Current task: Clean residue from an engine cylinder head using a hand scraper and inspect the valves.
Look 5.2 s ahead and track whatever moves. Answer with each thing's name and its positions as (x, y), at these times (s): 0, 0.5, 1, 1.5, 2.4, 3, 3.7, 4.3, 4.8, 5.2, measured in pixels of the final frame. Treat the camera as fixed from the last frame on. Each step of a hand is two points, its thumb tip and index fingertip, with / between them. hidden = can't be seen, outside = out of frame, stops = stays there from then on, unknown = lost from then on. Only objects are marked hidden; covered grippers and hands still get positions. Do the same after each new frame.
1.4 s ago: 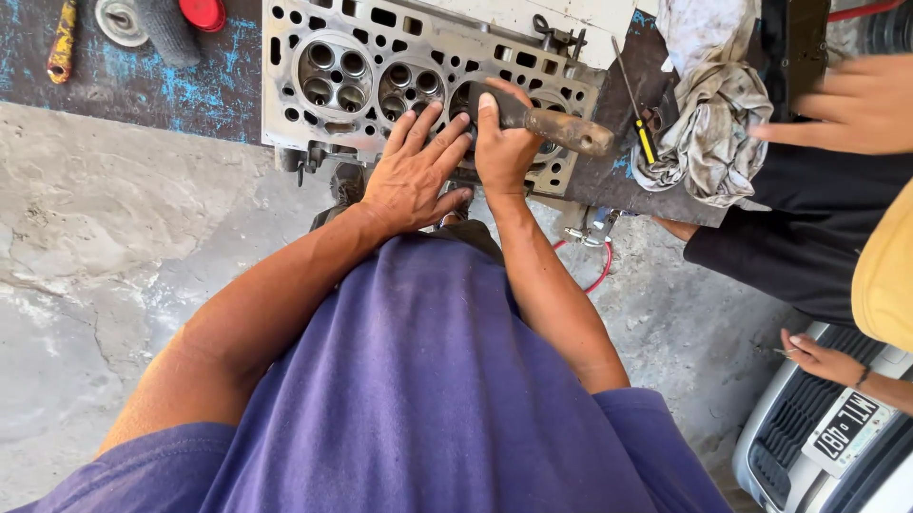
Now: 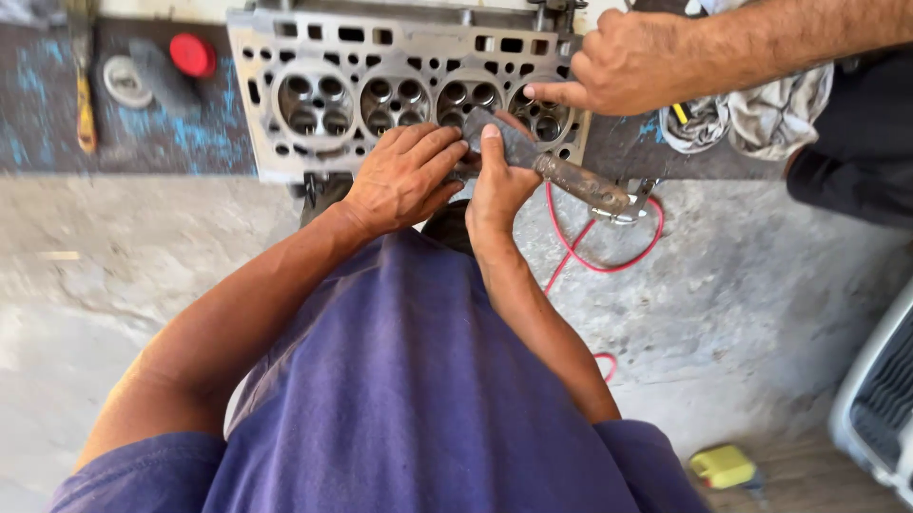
wooden-handled metal scraper: (546, 165) (518, 176) (521, 161) (524, 151) (530, 122) (535, 142) (530, 137) (535, 146) stops
left hand: (464, 184)/(466, 146) (439, 141)/(448, 120) (434, 131)/(446, 107) (430, 127)/(445, 105) (432, 131)/(443, 120) (433, 133)/(441, 129) (436, 130)/(444, 125) (434, 129)/(443, 126) (437, 141)/(427, 134) (413, 186)/(401, 176)
right hand: (489, 124)/(503, 115) (474, 120)/(488, 117) (469, 107)/(485, 105) (465, 99)/(483, 97) (464, 100)/(471, 89) (473, 97)/(487, 88) (470, 97)/(480, 88) (477, 101)/(489, 94) (473, 98)/(495, 105) (479, 114)/(504, 109)

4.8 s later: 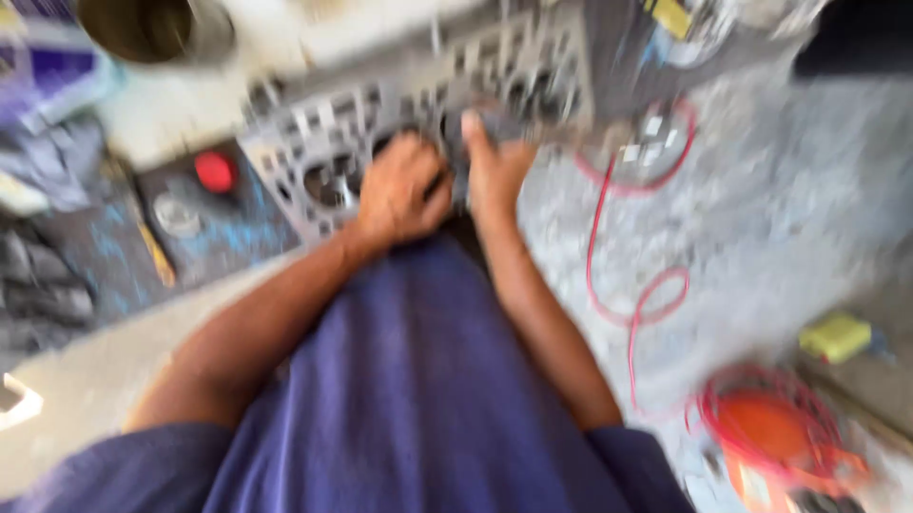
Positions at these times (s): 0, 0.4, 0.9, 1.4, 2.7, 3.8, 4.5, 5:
wooden-handled metal scraper: (542, 133) (546, 135) (544, 189) (622, 182) (594, 104) (565, 102) (624, 88) (630, 53)
left hand: (452, 174)/(441, 171) (446, 221)/(432, 217) (416, 222)/(416, 194) (424, 218)/(423, 183) (512, 189)/(491, 137) (506, 194)/(484, 133) (499, 193)/(486, 147) (463, 192)/(451, 146)
right hand: (467, 114)/(489, 109) (478, 125)/(498, 109) (481, 165)/(489, 151) (551, 164)/(561, 151) (523, 106)/(533, 96) (493, 109)/(507, 110) (545, 95)/(565, 86) (615, 112)/(624, 90)

